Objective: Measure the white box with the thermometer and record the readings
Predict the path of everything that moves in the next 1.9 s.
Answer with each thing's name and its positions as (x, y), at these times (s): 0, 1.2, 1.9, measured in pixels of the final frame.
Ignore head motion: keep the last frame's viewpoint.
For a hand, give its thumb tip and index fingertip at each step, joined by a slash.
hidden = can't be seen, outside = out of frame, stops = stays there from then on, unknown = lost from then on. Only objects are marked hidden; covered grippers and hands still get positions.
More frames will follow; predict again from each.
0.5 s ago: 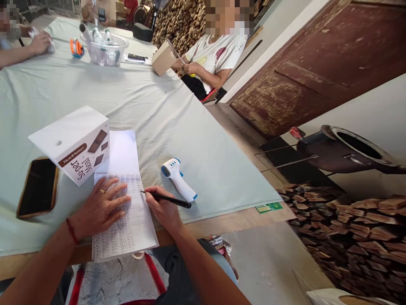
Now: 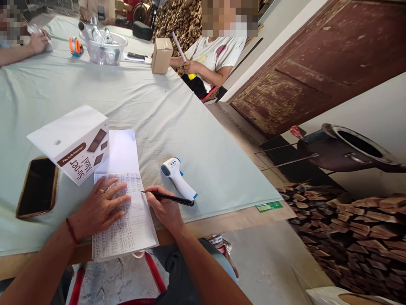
black pen: (169, 197) (169, 196) (157, 197)
left hand: (123, 211)/(130, 199) (124, 213)/(130, 199) (123, 207)/(128, 189)
right hand: (148, 193)/(145, 194) (149, 192)/(147, 195) (155, 186)/(148, 175)

